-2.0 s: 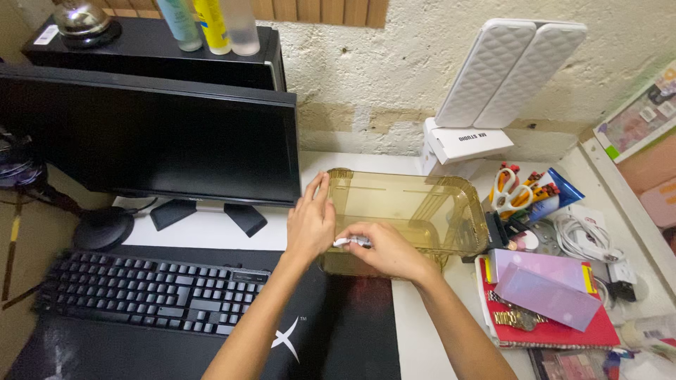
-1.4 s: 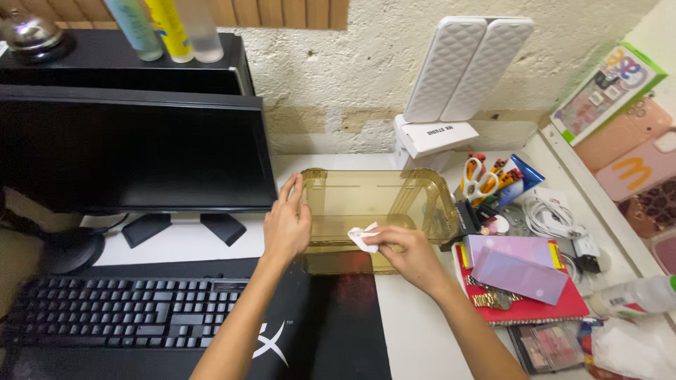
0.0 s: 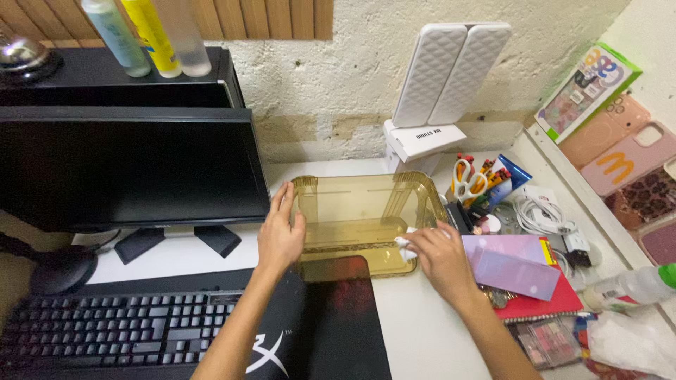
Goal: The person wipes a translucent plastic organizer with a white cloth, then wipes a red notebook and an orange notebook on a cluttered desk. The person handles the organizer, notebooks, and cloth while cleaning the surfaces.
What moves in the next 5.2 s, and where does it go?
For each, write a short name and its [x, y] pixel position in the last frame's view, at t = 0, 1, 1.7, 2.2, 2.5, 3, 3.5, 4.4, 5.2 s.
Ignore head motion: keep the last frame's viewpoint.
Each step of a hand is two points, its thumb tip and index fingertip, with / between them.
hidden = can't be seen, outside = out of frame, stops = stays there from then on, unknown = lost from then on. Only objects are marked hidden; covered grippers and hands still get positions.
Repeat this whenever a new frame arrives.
translucent amber two-tier organizer: [364, 224] [362, 221] [361, 220] [360, 221] [362, 222] [363, 223] [357, 222] [345, 225] [349, 225]
white cloth: [408, 246] [311, 251] [299, 252] [321, 253] [354, 250] [402, 247] [367, 248] [288, 253] [285, 243]
left hand: [298, 214]/[289, 181] [287, 205]/[284, 181] [291, 210]/[281, 181] [292, 211]/[282, 181] [293, 209]/[285, 180] [294, 207]/[287, 178] [276, 204]/[285, 189] [277, 211]/[283, 191] [282, 215]/[286, 189]
right hand: [413, 249]/[405, 237] [312, 255]/[306, 244] [294, 255]/[297, 244] [331, 254]/[329, 243] [363, 250]/[362, 239] [410, 247]/[408, 233] [369, 250]/[372, 237] [287, 258]/[294, 249] [278, 244]/[284, 238]

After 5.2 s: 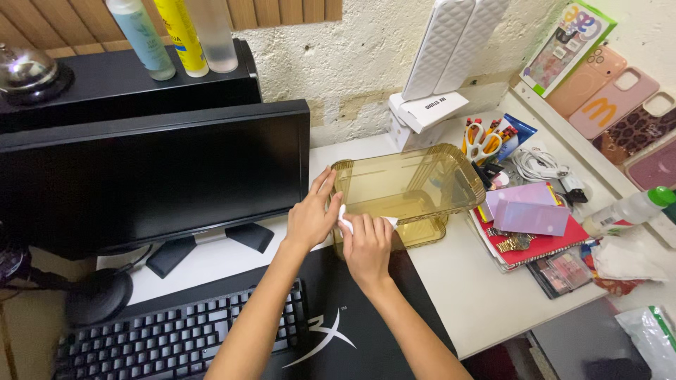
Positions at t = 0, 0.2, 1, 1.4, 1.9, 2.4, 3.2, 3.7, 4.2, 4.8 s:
white cloth: [349, 222] [349, 222] [372, 226] [402, 217] [438, 211] [479, 172] [469, 180] [459, 167] [453, 162] [430, 151]
left hand: [339, 196]/[334, 171] [338, 194]/[333, 168] [333, 195]/[331, 168] [331, 192]/[329, 170] [332, 191]/[328, 168] [350, 195]/[344, 171] [416, 172]/[401, 148] [419, 175]/[403, 148] [420, 176]/[403, 148] [411, 179]/[395, 146]
right hand: [342, 224]/[346, 217] [342, 224]/[348, 220] [377, 227]/[375, 222] [407, 219]/[407, 213] [446, 213]/[444, 205] [486, 178]/[483, 171] [468, 182]/[469, 176] [460, 170]/[460, 164] [453, 159]/[455, 149] [426, 147]/[423, 136]

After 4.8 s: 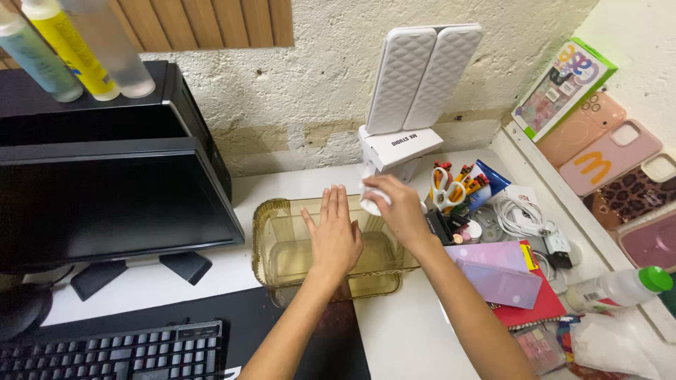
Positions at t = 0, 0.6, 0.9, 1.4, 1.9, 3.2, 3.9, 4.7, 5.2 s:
white cloth: [373, 199] [375, 201] [397, 194] [397, 203] [407, 211] [378, 279] [366, 241] [363, 205] [318, 285]
left hand: [355, 226]/[340, 188] [353, 225]/[339, 189] [352, 226]/[340, 187] [349, 221]/[343, 186] [347, 220]/[344, 189] [345, 222]/[336, 190] [259, 223]/[259, 199] [269, 258]/[260, 238] [270, 254]/[263, 234]
right hand: [368, 195]/[367, 183] [374, 201]/[374, 192] [396, 200]/[397, 190] [406, 211]/[404, 205] [410, 230]/[411, 226] [382, 280]/[376, 265] [375, 242]/[368, 234] [377, 217]/[375, 205] [318, 292]/[315, 288]

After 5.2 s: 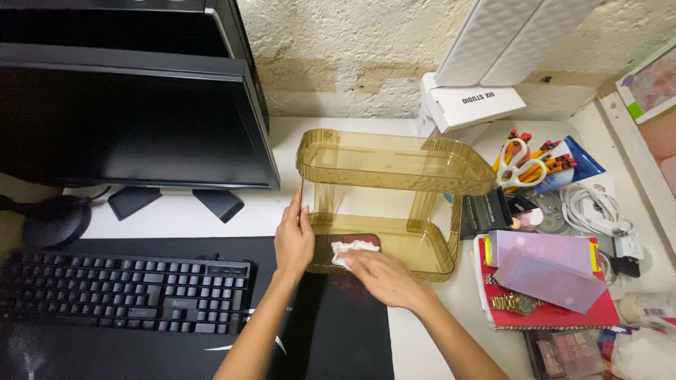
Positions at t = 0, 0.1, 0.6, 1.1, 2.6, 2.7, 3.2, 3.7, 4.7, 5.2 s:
white cloth: [352, 251] [346, 251] [334, 227] [341, 225] [408, 229] [401, 231] [359, 226] [353, 235] [339, 256] [355, 245]
right hand: [351, 260]/[347, 253] [346, 259]/[341, 256] [322, 251]/[311, 232] [333, 241]/[331, 225] [418, 231]/[416, 230] [411, 231]/[408, 231] [368, 225]/[363, 224] [329, 221]/[323, 221] [331, 263]/[324, 263] [361, 247]/[347, 247]

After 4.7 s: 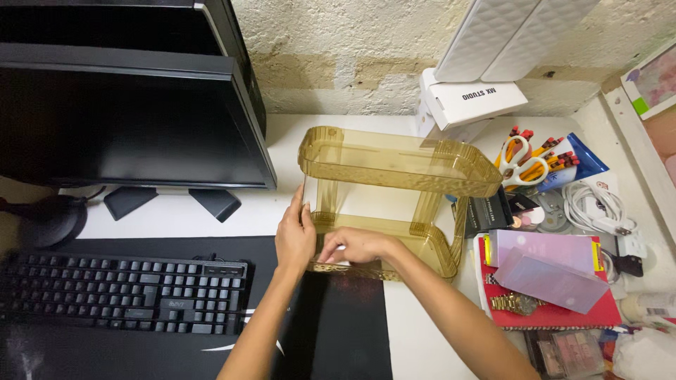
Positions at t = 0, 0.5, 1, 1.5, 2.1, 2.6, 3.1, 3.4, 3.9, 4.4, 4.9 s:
white cloth: [337, 256] [353, 245] [339, 223] [333, 232] [342, 253] [374, 243] [363, 226] [342, 224] [329, 231] [331, 253] [361, 252]
right hand: [329, 264]/[321, 264] [359, 247]/[345, 247] [348, 225]/[337, 223] [334, 239]/[332, 236] [363, 250]/[347, 257] [383, 245]/[373, 246] [372, 226]/[361, 225] [352, 225]/[338, 223] [333, 235]/[332, 236] [338, 250]/[328, 252] [376, 254]/[368, 257]

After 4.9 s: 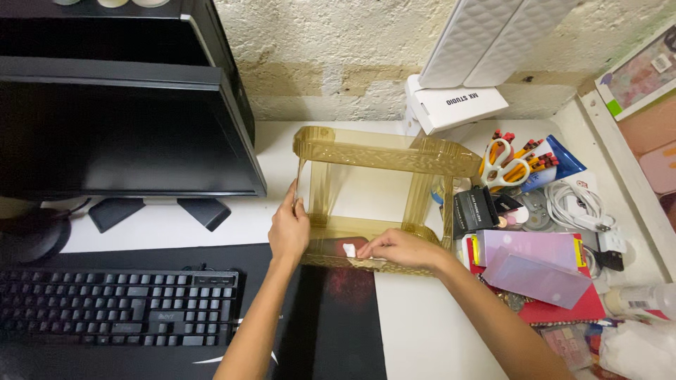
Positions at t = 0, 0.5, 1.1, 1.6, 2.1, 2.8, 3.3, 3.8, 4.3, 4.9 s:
white cloth: [354, 252] [363, 234] [346, 233] [358, 251] [380, 260] [384, 260] [394, 241] [375, 232] [376, 234] hidden
left hand: [300, 202]/[295, 179] [300, 201]/[295, 179] [300, 200]/[295, 178] [299, 200]/[294, 178] [299, 204]/[293, 182] [345, 266]/[348, 255] [343, 266]/[347, 257] [342, 264]/[346, 256] stops
right hand: [369, 254]/[361, 257] [367, 239]/[360, 234] [349, 236]/[344, 232] [360, 262]/[354, 258] [377, 280]/[374, 267] [387, 268]/[385, 269] [398, 244]/[392, 237] [386, 232]/[378, 231] [389, 232]/[376, 231] [412, 238]/[411, 239]

